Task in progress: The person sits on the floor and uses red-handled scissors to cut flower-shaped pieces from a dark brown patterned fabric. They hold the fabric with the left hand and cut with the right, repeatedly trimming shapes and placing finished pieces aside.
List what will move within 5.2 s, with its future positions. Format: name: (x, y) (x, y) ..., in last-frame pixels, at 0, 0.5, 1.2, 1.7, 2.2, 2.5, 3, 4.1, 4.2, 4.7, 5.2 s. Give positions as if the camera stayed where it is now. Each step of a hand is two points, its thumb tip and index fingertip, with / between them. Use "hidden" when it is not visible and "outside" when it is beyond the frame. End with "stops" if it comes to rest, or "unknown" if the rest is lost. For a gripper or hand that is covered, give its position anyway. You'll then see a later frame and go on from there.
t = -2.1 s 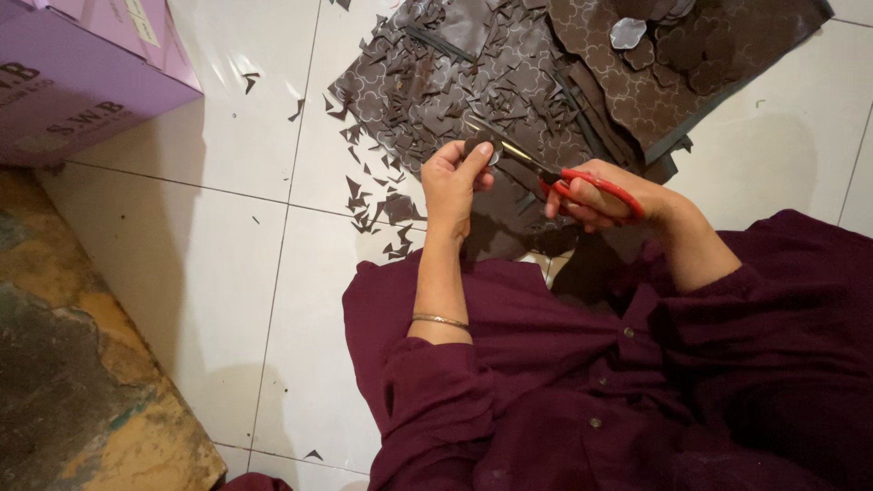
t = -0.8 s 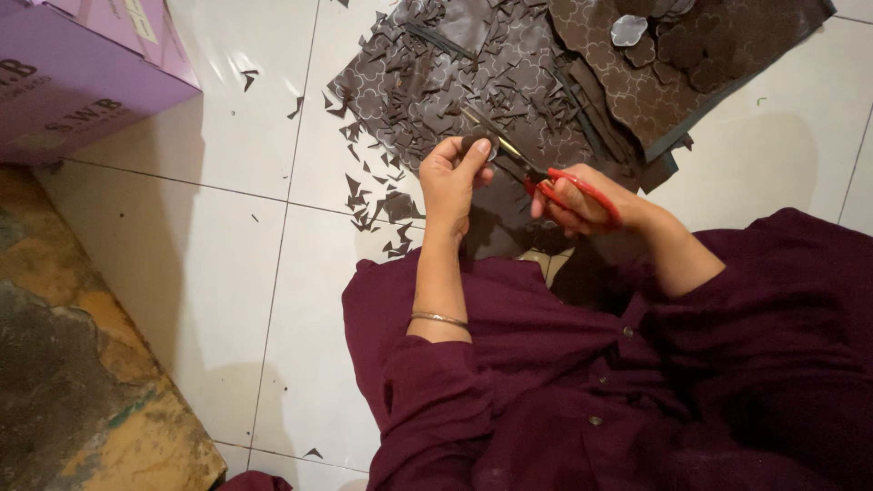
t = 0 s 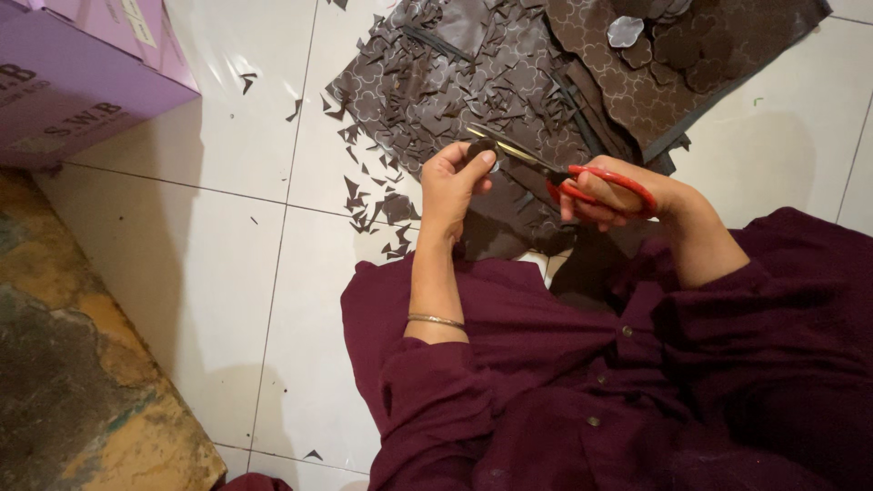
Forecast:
red-handled scissors: (559, 173) (561, 164) (552, 176) (551, 173) (556, 137) (677, 87) (623, 87) (588, 107) (561, 126) (550, 146) (557, 136)
small brown fabric flower: (482, 151) (484, 157) (498, 162) (498, 164) (522, 178) (603, 111) hidden hidden hidden hidden hidden
small brown fabric flower: hidden hidden hidden hidden hidden hidden hidden (446, 160) (484, 164) (515, 169) (519, 166)
left hand: (490, 155)/(487, 157) (492, 154)/(491, 159) (507, 166)/(506, 169) (506, 164)/(506, 169) (509, 167)/(522, 172) (461, 153)/(453, 138) (482, 212)/(469, 183) (452, 177)/(436, 142) (483, 170)/(477, 143) (512, 169)/(513, 159) (505, 162)/(507, 166)
right hand: (575, 172)/(576, 221) (585, 175)/(557, 204) (574, 185)/(543, 212) (567, 172)/(548, 211) (538, 177)/(538, 174) (630, 88)/(621, 94) (589, 114)/(584, 115) (556, 142)/(553, 143) (530, 171)/(532, 160) (530, 173)/(537, 157) (534, 167)/(541, 154)

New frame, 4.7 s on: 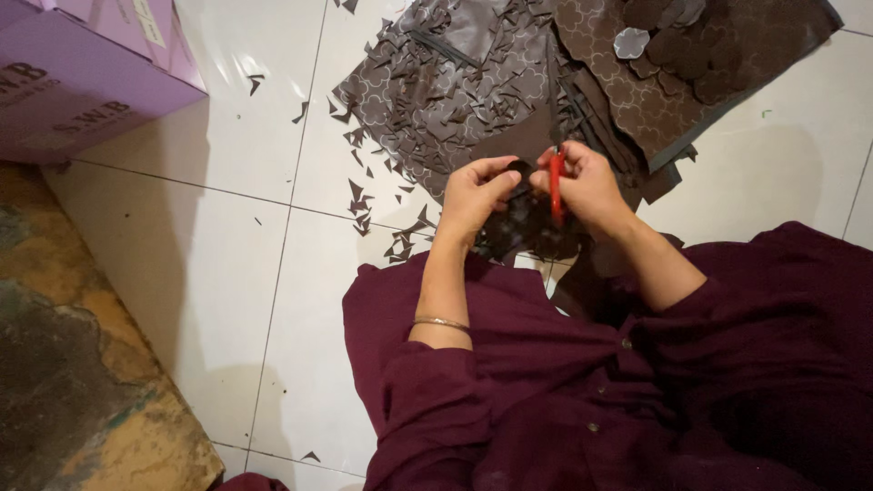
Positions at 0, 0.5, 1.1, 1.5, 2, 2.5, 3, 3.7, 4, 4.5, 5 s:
red-handled scissors: (555, 153) (563, 143) (700, 115) (616, 105) (583, 129) (608, 116) (617, 111) (536, 191) (539, 183) (541, 178) (544, 177)
brown fabric panel with flower outlines: (516, 142) (516, 142) (523, 155) (505, 119) (516, 120) (522, 148) (493, 124) (453, 106) stops
left hand: (516, 175)/(518, 165) (510, 167)/(512, 172) (513, 207)/(498, 146) (478, 155)/(481, 162) (505, 175)/(505, 144) (492, 156)/(495, 148) (489, 153)/(487, 149) (484, 144)/(478, 134) (496, 147)/(481, 129) (500, 145)/(493, 133) (498, 145)/(489, 132)
right hand: (534, 180)/(542, 164) (539, 174)/(546, 161) (656, 96)/(648, 99) (583, 125)/(587, 131) (548, 163)/(563, 150) (572, 158)/(585, 137) (588, 136)/(588, 119) (526, 210)/(517, 200) (529, 202)/(520, 196) (533, 197)/(517, 197) (545, 194)/(525, 201)

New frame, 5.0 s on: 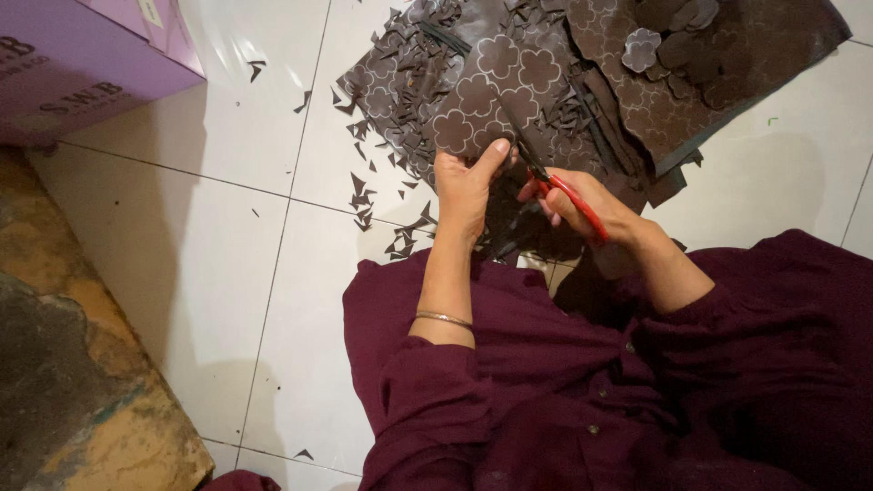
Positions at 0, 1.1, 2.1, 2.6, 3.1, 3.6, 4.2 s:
red-handled scissors: (548, 177) (560, 174) (555, 181) (546, 180) (550, 179) (551, 180) (566, 181)
brown fabric panel with flower outlines: (496, 100) (506, 104) (511, 112) (505, 111) (509, 110) (507, 115) (526, 119)
left hand: (503, 143)/(494, 129) (503, 147)/(481, 121) (508, 152)/(491, 129) (507, 152)/(475, 98) (506, 154)/(473, 99) (491, 142)/(460, 95) (498, 151)/(461, 91)
right hand: (550, 194)/(527, 200) (565, 192)/(567, 208) (574, 197)/(549, 218) (562, 197)/(545, 215) (573, 193)/(561, 216) (558, 201)/(562, 215) (575, 207)/(571, 217)

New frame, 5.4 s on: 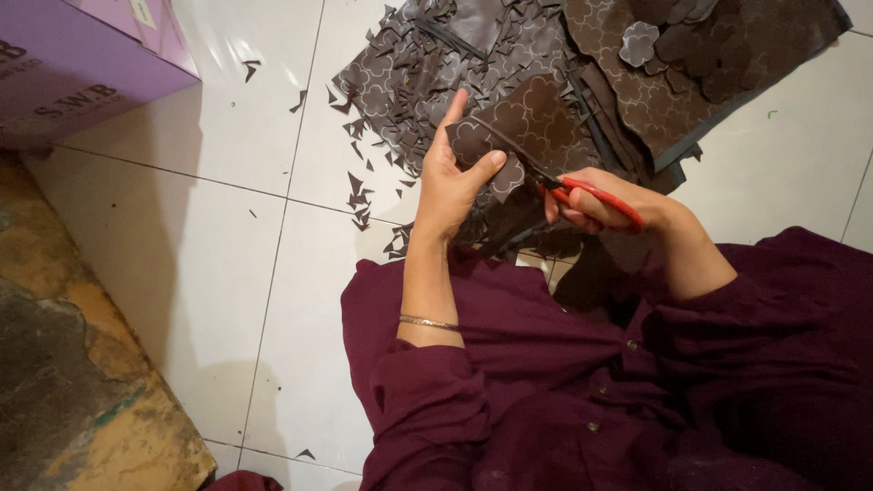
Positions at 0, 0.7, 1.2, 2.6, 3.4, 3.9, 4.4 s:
red-handled scissors: (557, 183) (553, 182) (548, 184) (549, 179) (548, 183) (540, 184) (539, 184)
brown fabric panel with flower outlines: (516, 130) (512, 128) (508, 131) (502, 149) (487, 148) stops
left hand: (502, 157)/(464, 95) (493, 153)/(467, 91) (501, 156)/(469, 88) (493, 159)/(469, 90) (477, 163)/(478, 96) (484, 170)/(479, 98) (488, 172)/(487, 101)
right hand: (573, 194)/(558, 220) (575, 192)/(547, 222) (567, 190)/(538, 224) (573, 184)/(553, 221) (566, 192)/(537, 231) (552, 209)/(527, 217) (554, 204)/(523, 215)

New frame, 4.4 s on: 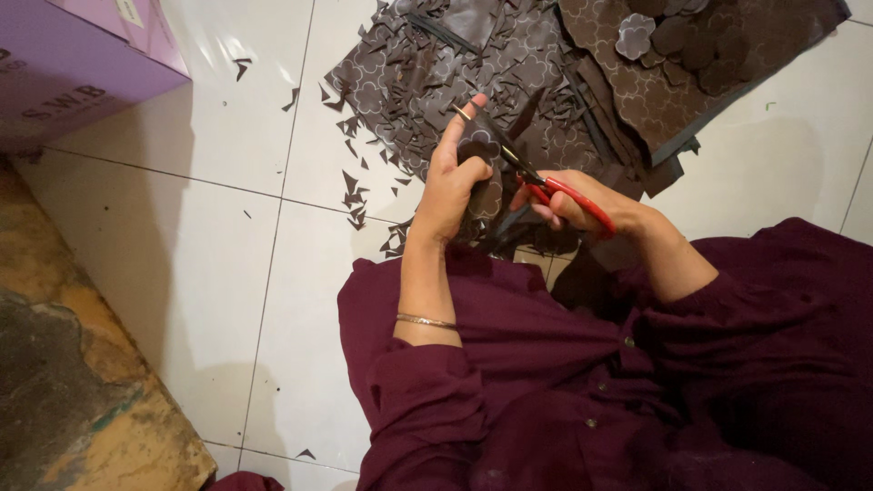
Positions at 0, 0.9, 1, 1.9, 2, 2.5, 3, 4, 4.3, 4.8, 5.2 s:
red-handled scissors: (536, 180) (536, 180) (536, 179) (540, 177) (542, 177) (555, 171) (550, 182) (556, 188) (567, 138) (566, 136) (547, 153)
brown fabric panel with flower outlines: (487, 139) (484, 139) (484, 138) (481, 139) (482, 139) (459, 86) stops
small brown fabric flower: hidden hidden hidden hidden hidden (480, 153) (487, 165) (486, 173) (477, 145) (481, 153) (465, 147)
small brown fabric flower: hidden hidden hidden hidden hidden (473, 205) (476, 211) (468, 213) (477, 188) (519, 157) (487, 114)
left hand: (485, 168)/(482, 96) (480, 167)/(478, 96) (481, 165)/(478, 97) (477, 168)/(472, 95) (477, 167)/(474, 95) (492, 149)/(493, 150) (508, 165)/(512, 169) (498, 174)/(501, 181) (473, 147)/(492, 135) (494, 160)/(492, 140) (472, 137)/(467, 122)
right hand: (551, 200)/(520, 210) (550, 195)/(542, 215) (553, 195)/(542, 215) (563, 186)/(551, 217) (568, 190)/(555, 219) (562, 204)/(539, 200) (550, 213)/(531, 209) (559, 211)/(574, 221) (568, 154)/(542, 168) (541, 172)/(543, 173) (542, 168)/(525, 172)

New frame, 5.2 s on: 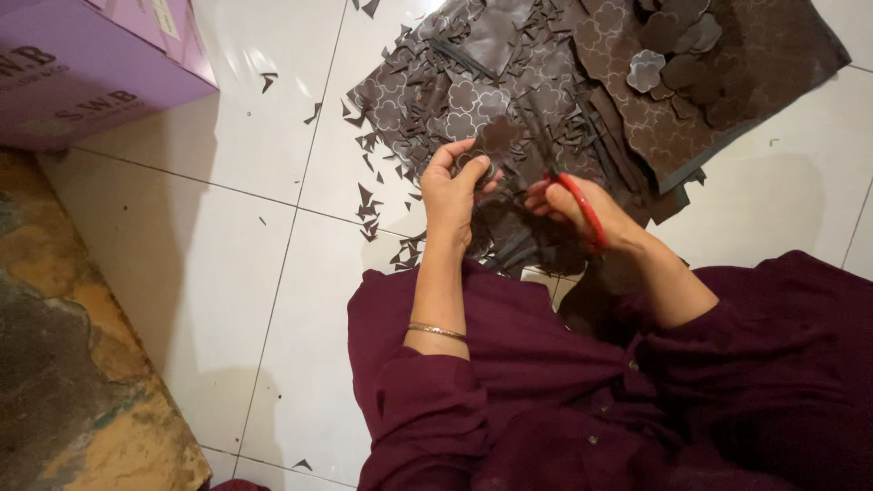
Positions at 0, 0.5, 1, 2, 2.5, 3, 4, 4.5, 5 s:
red-handled scissors: (555, 176) (536, 203) (539, 199) (544, 200) stops
right hand: (550, 191)/(533, 193) (539, 225)/(518, 220) (540, 214)/(525, 225) (544, 210)/(543, 232) (551, 204)/(550, 237) (558, 203)/(555, 240) (550, 213)/(553, 239) (551, 207)/(565, 240) (545, 221)/(538, 214)

